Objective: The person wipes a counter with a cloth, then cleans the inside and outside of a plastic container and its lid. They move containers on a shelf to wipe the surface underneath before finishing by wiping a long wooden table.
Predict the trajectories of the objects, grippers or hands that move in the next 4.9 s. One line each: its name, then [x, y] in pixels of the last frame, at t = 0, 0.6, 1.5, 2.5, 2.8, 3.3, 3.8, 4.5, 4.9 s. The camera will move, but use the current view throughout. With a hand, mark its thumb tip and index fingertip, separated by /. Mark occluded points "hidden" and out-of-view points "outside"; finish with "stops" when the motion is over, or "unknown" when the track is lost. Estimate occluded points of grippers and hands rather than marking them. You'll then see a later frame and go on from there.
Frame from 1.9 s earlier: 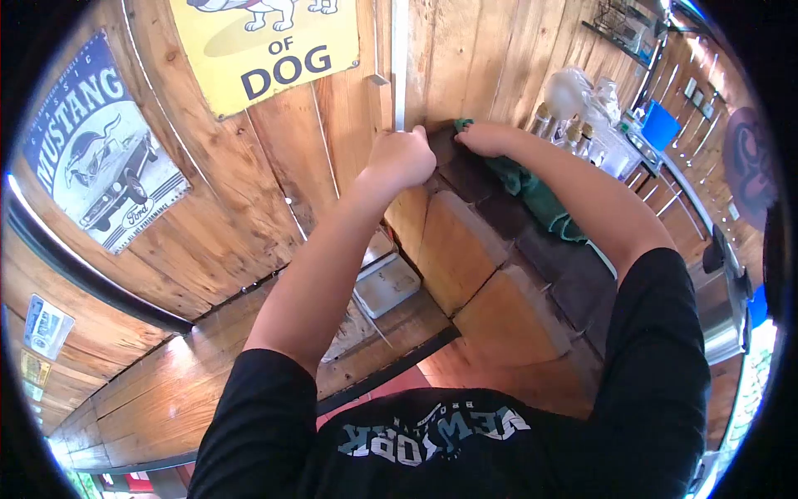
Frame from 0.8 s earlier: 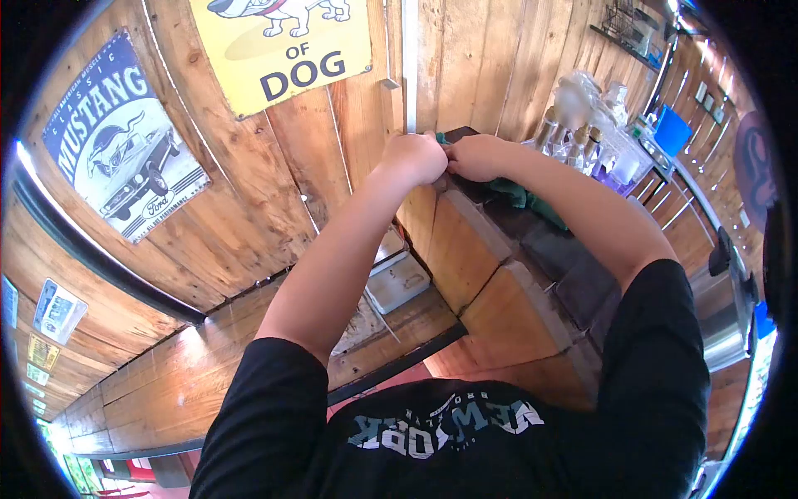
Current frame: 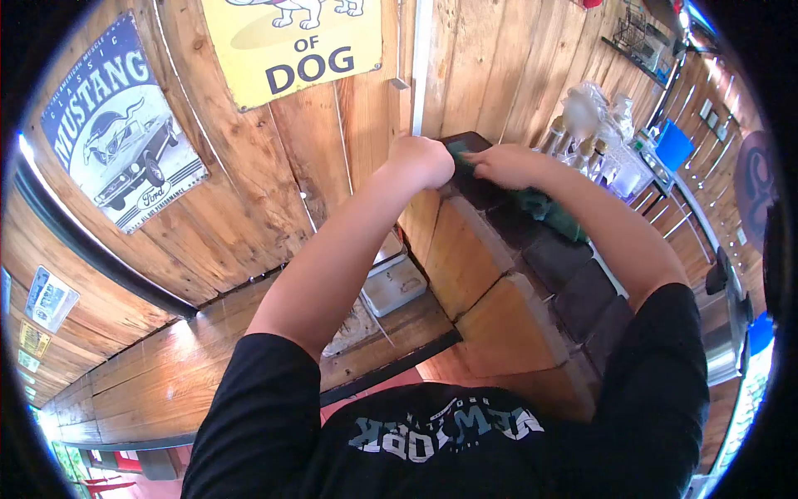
green cleaning cloth: [529, 200] [512, 178] [511, 198] [526, 225] [521, 232] [560, 213] [548, 228] [535, 212] [538, 210]
left hand: [432, 167]/[431, 172] [430, 168]/[427, 172] [435, 163]/[429, 167] [436, 179]/[432, 178] [442, 178]/[442, 182] [458, 181]/[441, 180] [468, 191]/[460, 195] [469, 199]/[450, 190] [476, 200]/[450, 191]
right hand: [479, 170]/[480, 168] [470, 152]/[471, 149] [475, 174]/[466, 173] [506, 205]/[481, 195] [501, 211]/[481, 204] [543, 193]/[533, 186] [521, 203]/[506, 200] [496, 187]/[473, 178] [507, 185]/[483, 175]

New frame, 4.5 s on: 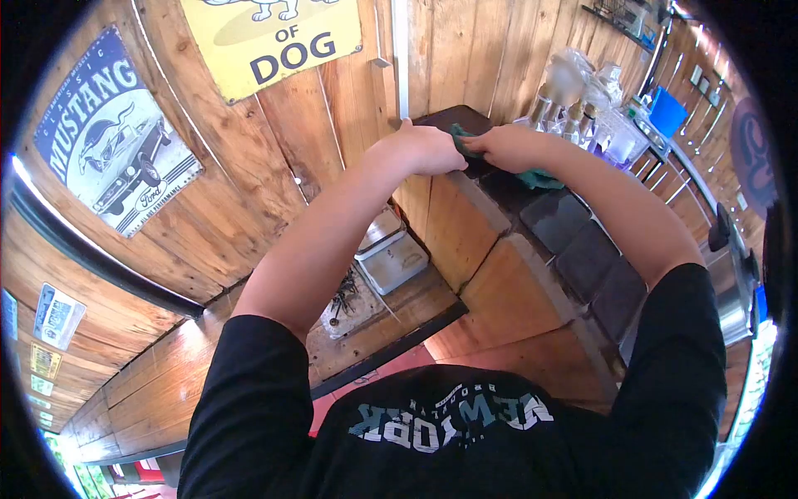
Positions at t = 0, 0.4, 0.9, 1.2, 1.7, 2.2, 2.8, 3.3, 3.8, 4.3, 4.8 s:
green cleaning cloth: [529, 177] [532, 175] [552, 164] [547, 168] [570, 176] [568, 197] [503, 176] [527, 192] [577, 226] [608, 177] [627, 281]
left hand: [460, 167]/[442, 161] [467, 168]/[442, 162] [468, 169]/[442, 163] [461, 167]/[441, 164] [464, 168]/[448, 160] [475, 178]/[471, 186] [489, 188]/[474, 189] [501, 196]/[470, 195] [495, 196]/[465, 199] [495, 192]/[477, 197] [517, 209]/[518, 199]
right hand: [487, 155]/[464, 148] [498, 152]/[474, 145] [527, 141]/[507, 133] [522, 146]/[503, 140] [562, 147]/[546, 140] [553, 169]/[541, 166] [527, 201]/[503, 190] [563, 207]/[535, 198] [551, 198]/[520, 187] [617, 138]/[599, 123] [602, 219]/[598, 202]

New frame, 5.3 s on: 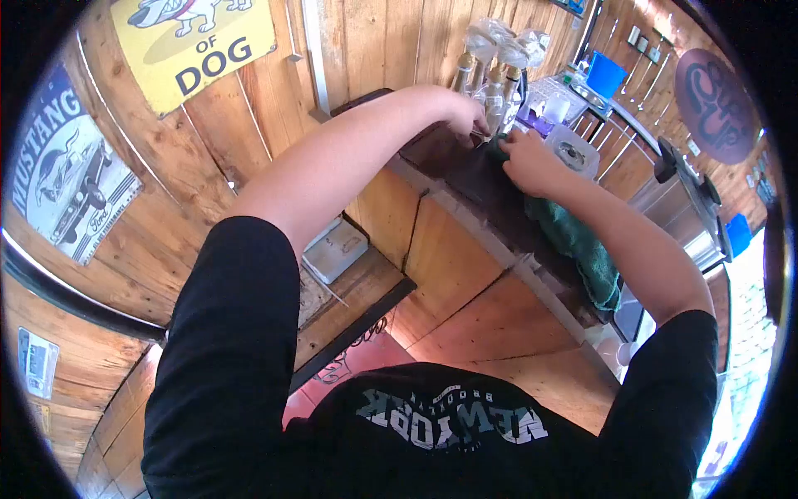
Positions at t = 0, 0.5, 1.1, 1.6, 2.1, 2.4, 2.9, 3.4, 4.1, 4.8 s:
green cleaning cloth: [567, 232] [560, 246] [548, 250] [565, 255] [567, 231] [565, 229] [558, 247] [598, 244] [582, 228] [578, 236]
left hand: [464, 149]/[481, 138] [457, 156]/[478, 145] [461, 162]/[482, 151] [455, 171]/[483, 148] [453, 170]/[487, 140] [455, 170]/[485, 138] [450, 170]/[487, 144] [477, 199]/[518, 153] [475, 221]/[519, 166] [472, 223]/[524, 168]
right hand: [510, 160]/[504, 147] [500, 184]/[490, 177] [498, 206]/[454, 182] [535, 212]/[497, 192] [525, 178]/[498, 153] [521, 177]/[492, 155] [517, 206]/[475, 192] [600, 185]/[584, 163] [532, 239]/[511, 200] [567, 270]/[529, 230]

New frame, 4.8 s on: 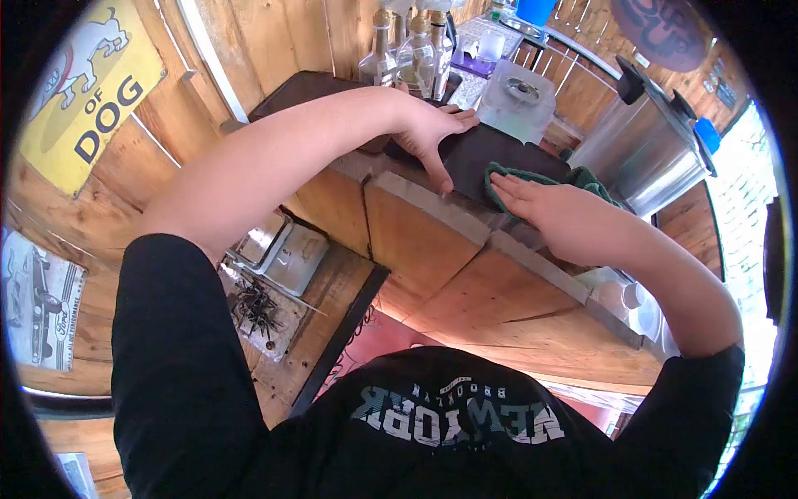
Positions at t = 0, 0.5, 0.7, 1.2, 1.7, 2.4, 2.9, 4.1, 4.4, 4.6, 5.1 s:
green cleaning cloth: [555, 182] [558, 202] [561, 209] [541, 199] [584, 214] [584, 215] [594, 185] [598, 196] [580, 223] [590, 216] [703, 214]
left hand: [430, 193]/[473, 116] [438, 193]/[473, 109] [437, 191]/[471, 104] [431, 188]/[472, 106] [472, 204]/[514, 130] [498, 216]/[527, 133] unknown
right hand: [551, 221]/[497, 187] [518, 160]/[476, 127] [520, 173]/[475, 141] [569, 212]/[528, 198] [551, 174]/[528, 163] [561, 168]/[540, 153] [556, 226]/[533, 216] [577, 152]/[559, 140] [588, 203]/[562, 205] [575, 187]/[556, 181] [750, 160]/[740, 135]

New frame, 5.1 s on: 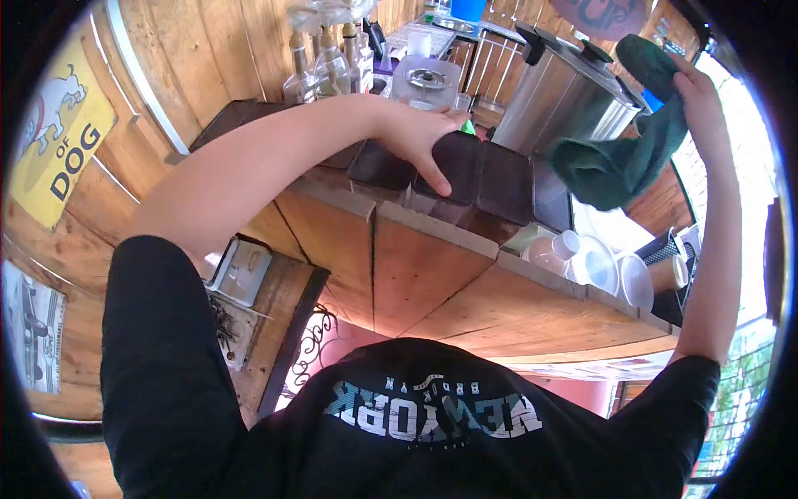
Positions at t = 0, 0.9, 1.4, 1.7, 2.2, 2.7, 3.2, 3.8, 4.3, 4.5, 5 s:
green cleaning cloth: [636, 150] [585, 242] [590, 250] [592, 250] [591, 239] [593, 232] [585, 223] [578, 207] [569, 193] [590, 200] [645, 204]
left hand: [437, 194]/[462, 113] [465, 213]/[476, 134] [468, 216]/[480, 137] unknown
right hand: [675, 77]/[659, 59] [517, 173]/[494, 163] [540, 210]/[513, 215] [559, 215]/[534, 222] [538, 179]/[507, 167] [554, 172]/[523, 164] [549, 172]/[523, 170] [528, 135]/[504, 124] [564, 154]/[525, 149] [587, 144]/[565, 134] [689, 160]/[674, 141]

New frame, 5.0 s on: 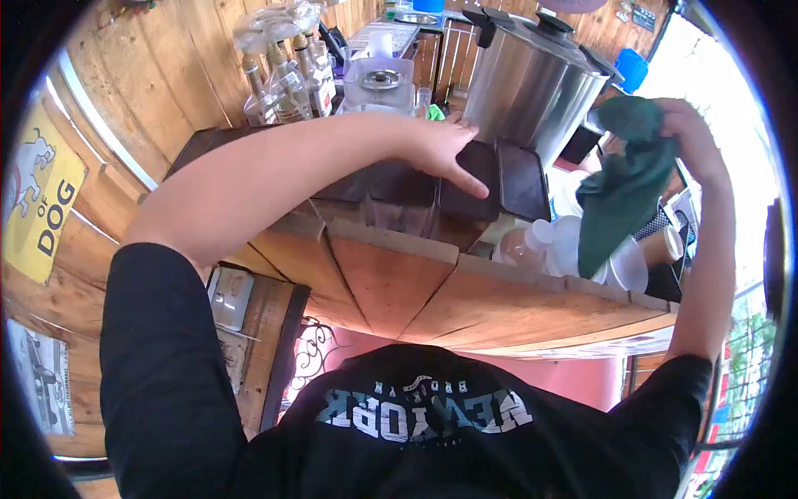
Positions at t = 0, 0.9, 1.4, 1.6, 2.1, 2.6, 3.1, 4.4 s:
green cleaning cloth: [626, 177] [580, 232] [591, 243] [590, 226] [579, 226] [599, 245] [588, 225] [703, 446]
left hand: [477, 200]/[470, 124] [495, 200]/[489, 134] [493, 201]/[487, 133] [492, 200]/[486, 134] [495, 203]/[488, 136] [494, 202]/[487, 129] [494, 202]/[490, 134] [508, 153]/[503, 145]
right hand: [669, 124]/[650, 105] [523, 169]/[512, 154] [567, 217]/[532, 218] [578, 186]/[546, 176] [524, 164]/[503, 148] [563, 206]/[525, 199] [548, 177]/[517, 171] unknown

